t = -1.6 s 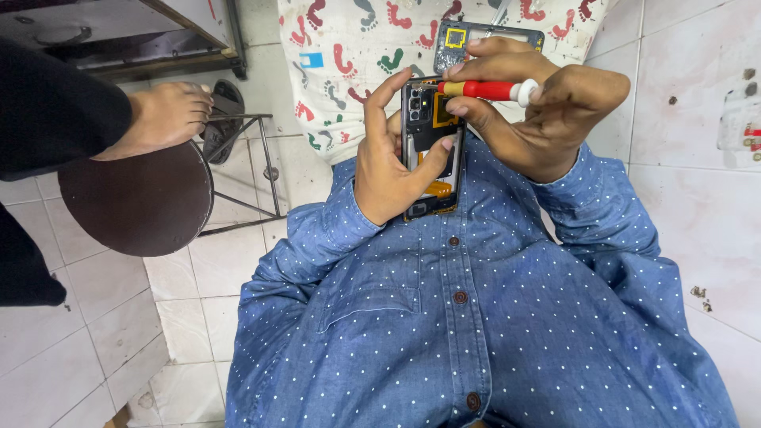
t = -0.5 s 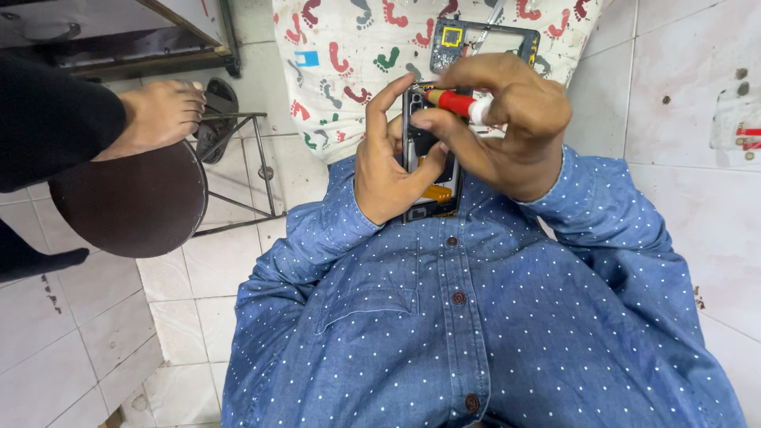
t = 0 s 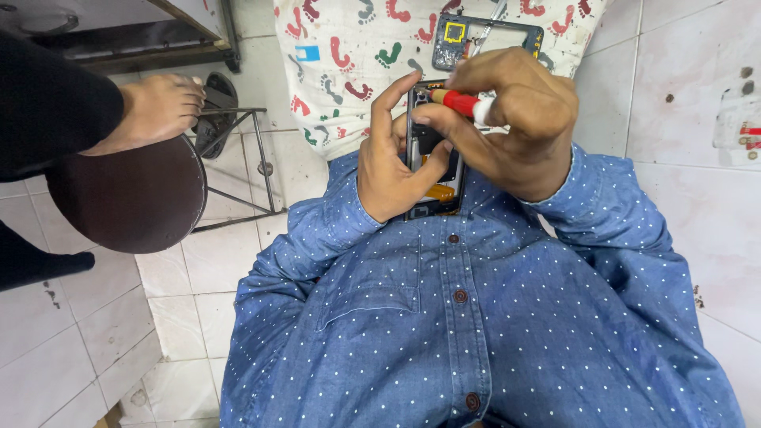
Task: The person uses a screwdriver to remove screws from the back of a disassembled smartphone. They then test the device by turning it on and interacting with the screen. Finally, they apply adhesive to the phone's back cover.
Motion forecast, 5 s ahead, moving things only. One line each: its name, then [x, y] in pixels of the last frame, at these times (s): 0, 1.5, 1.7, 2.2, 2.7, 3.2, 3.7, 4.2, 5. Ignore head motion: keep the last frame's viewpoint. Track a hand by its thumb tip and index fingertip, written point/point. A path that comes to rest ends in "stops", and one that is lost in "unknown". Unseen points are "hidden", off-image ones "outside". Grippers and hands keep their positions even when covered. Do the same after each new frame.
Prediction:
red screwdriver with white cap: [459, 102] [504, 101] [499, 97] [492, 104] [493, 99] [506, 105] [521, 107] [506, 120] [508, 132]
left hand: [443, 146]/[409, 72] [437, 140]/[407, 74] [442, 144]/[406, 75] [424, 131]/[398, 77] [422, 133]/[398, 81] [425, 131]/[399, 78] [432, 135]/[426, 120] [424, 128]/[422, 120] [423, 128]/[422, 120]
right hand: [426, 117]/[500, 116] [478, 99]/[566, 99] [484, 107]/[558, 100] [476, 110]/[550, 107] [471, 105]/[547, 111] [463, 98]/[558, 111] [508, 115]/[584, 91] [493, 127]/[569, 111] [494, 136]/[565, 136]

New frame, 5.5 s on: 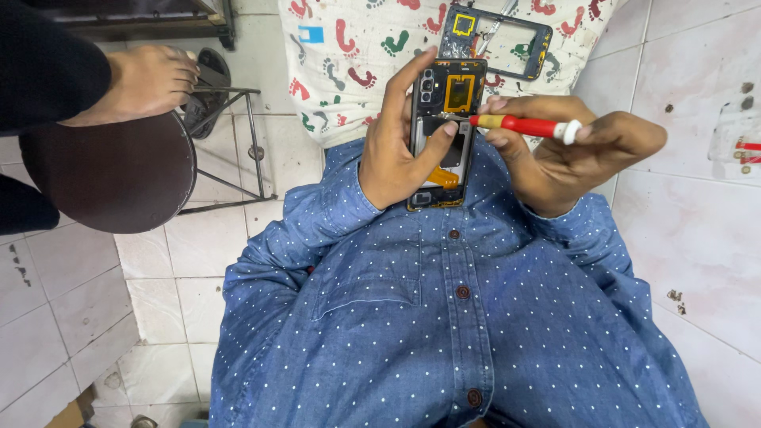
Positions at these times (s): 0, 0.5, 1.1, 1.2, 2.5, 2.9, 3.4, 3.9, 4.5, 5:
red screwdriver with white cap: [518, 125] [467, 123] [470, 122] [479, 124] [511, 123] [515, 128] [517, 127] [516, 127] [527, 138] [524, 133]
left hand: [447, 124]/[422, 55] [426, 124]/[412, 49] [421, 123]/[416, 56] [424, 120]/[416, 56] [439, 137]/[439, 116] [442, 136]/[435, 124] [437, 133]/[434, 121] [432, 128]/[437, 119] [428, 126]/[431, 122] [428, 126]/[430, 123]
right hand: [496, 130]/[585, 129] [458, 130]/[521, 122] [446, 126]/[513, 113] [439, 128]/[520, 109] [479, 126]/[575, 121] [485, 129]/[578, 129] [492, 128]/[581, 127] [488, 127]/[579, 123] [500, 142]/[596, 140] [499, 133]/[590, 133]

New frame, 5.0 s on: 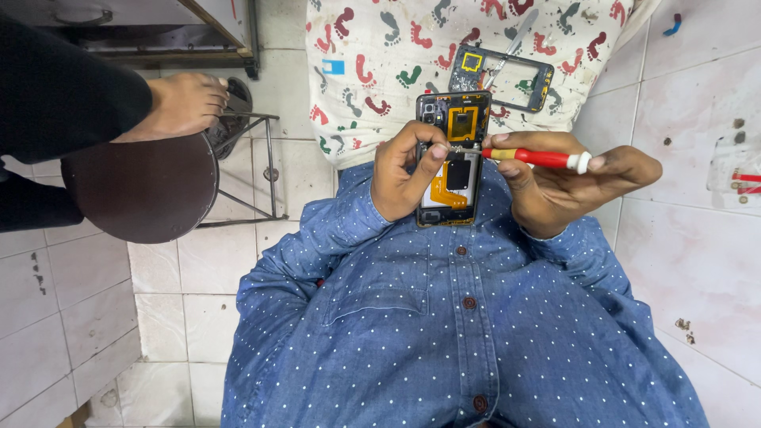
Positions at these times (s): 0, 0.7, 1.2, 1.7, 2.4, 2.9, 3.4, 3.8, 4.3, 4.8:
red screwdriver with white cap: [529, 156] [574, 120] [565, 103] [542, 100] [531, 106] [536, 113] [560, 124] [534, 133] [536, 142] [535, 146]
left hand: [441, 149]/[442, 146] [444, 145]/[432, 88] [454, 150]/[433, 86] [452, 152]/[431, 88] [445, 151]/[423, 88] [444, 150]/[422, 90] [455, 150]/[451, 119] [457, 155]/[457, 141] [450, 151]/[442, 142] [447, 149]/[443, 144]
right hand: [507, 154]/[587, 156] [551, 114]/[639, 135] [539, 93]/[622, 107] [523, 104]/[608, 106] [513, 111]/[584, 119] [510, 101]/[584, 120] [540, 123]/[619, 124] [519, 133]/[593, 127] [518, 142]/[600, 137] [520, 150]/[599, 139]

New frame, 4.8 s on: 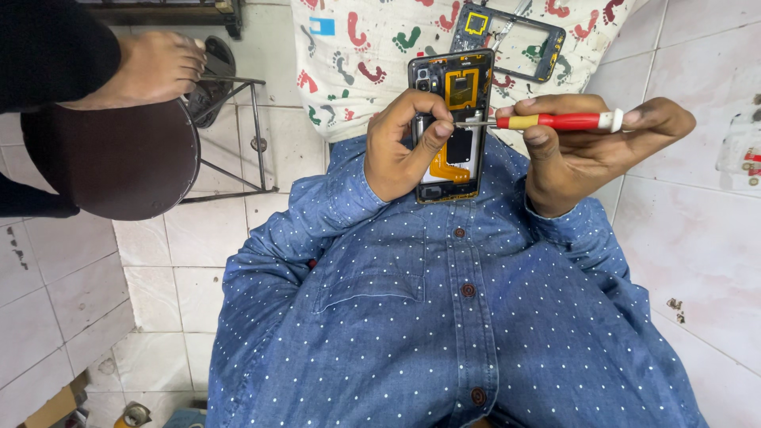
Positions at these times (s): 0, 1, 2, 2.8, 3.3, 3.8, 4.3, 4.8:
opened black smartphone: [449, 128] [449, 129] [447, 133] [448, 131] [467, 133] [483, 99] [441, 111] [465, 132]
red screwdriver with white cap: [548, 121] [572, 102] [535, 117] [535, 127] [589, 138] [696, 133] [636, 124] [583, 104]
left hand: [448, 123]/[444, 117] [464, 129]/[444, 59] [458, 130]/[432, 55] [456, 130]/[419, 48] [460, 159]/[446, 66] [438, 148]/[459, 64] [450, 89]/[432, 14] [486, 135]/[490, 108]
right hand: [531, 126]/[622, 113] [546, 98]/[638, 105] [515, 127]/[585, 129] [511, 129]/[587, 139] [566, 134]/[649, 155] [683, 135]/[702, 114] [629, 125]/outside [574, 99]/[654, 96]

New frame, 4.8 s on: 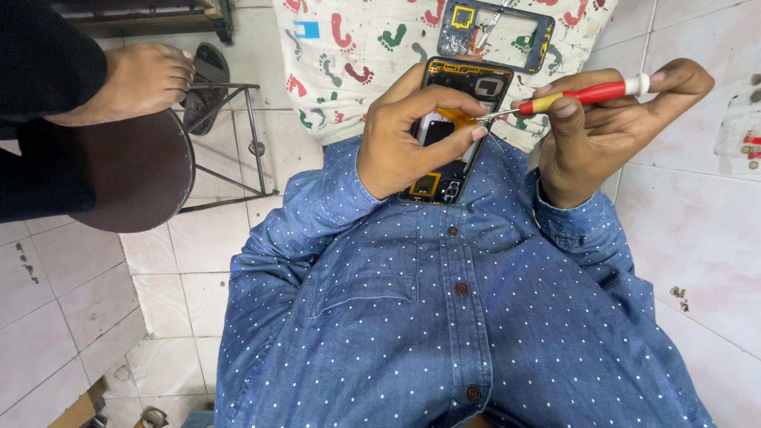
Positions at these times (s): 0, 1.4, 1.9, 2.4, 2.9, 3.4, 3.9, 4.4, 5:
red screwdriver with white cap: [573, 97] [561, 142] [573, 115] [530, 105] [517, 95] [506, 93] [515, 103] [520, 101] [547, 107]
left hand: [476, 133]/[478, 105] [463, 114]/[464, 108] [478, 123]/[443, 35] [458, 112]/[442, 41] [455, 107]/[443, 46] [454, 109]/[442, 42] [457, 111]/[447, 44] [460, 108]/[456, 45] [462, 115]/[464, 100]
right hand: [563, 93]/[645, 86] [541, 138]/[624, 158] [549, 116]/[647, 135] [513, 102]/[589, 104] [497, 102]/[577, 104] [478, 101]/[554, 91] [474, 113]/[550, 118] [495, 116]/[566, 115] [525, 118]/[612, 105]

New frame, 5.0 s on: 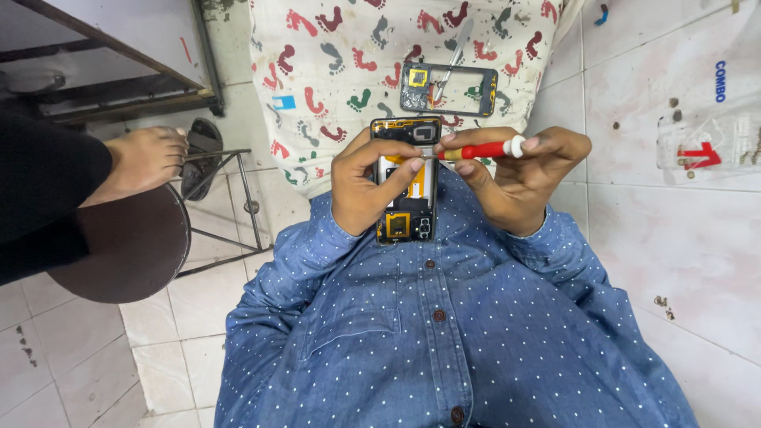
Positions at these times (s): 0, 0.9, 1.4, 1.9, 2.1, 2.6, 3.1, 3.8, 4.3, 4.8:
red screwdriver with white cap: [476, 151] [496, 155] [485, 162] [487, 162] [486, 160] [491, 153] [456, 133] [435, 145] [426, 137] [433, 160]
left hand: [415, 163]/[415, 150] [409, 163]/[410, 158] [407, 160]/[407, 156] [408, 158]/[407, 154] [407, 159]/[406, 155] [412, 163]/[402, 117] [403, 156]/[387, 100] [394, 147]/[395, 112] stops
right hand: [461, 161]/[524, 145] [485, 157]/[551, 151] [473, 165]/[532, 163] [482, 165]/[538, 161] [480, 164]/[539, 159] [475, 155]/[553, 152] [435, 143]/[509, 131] [435, 156]/[483, 144] [422, 158]/[470, 141] [399, 161]/[459, 161]

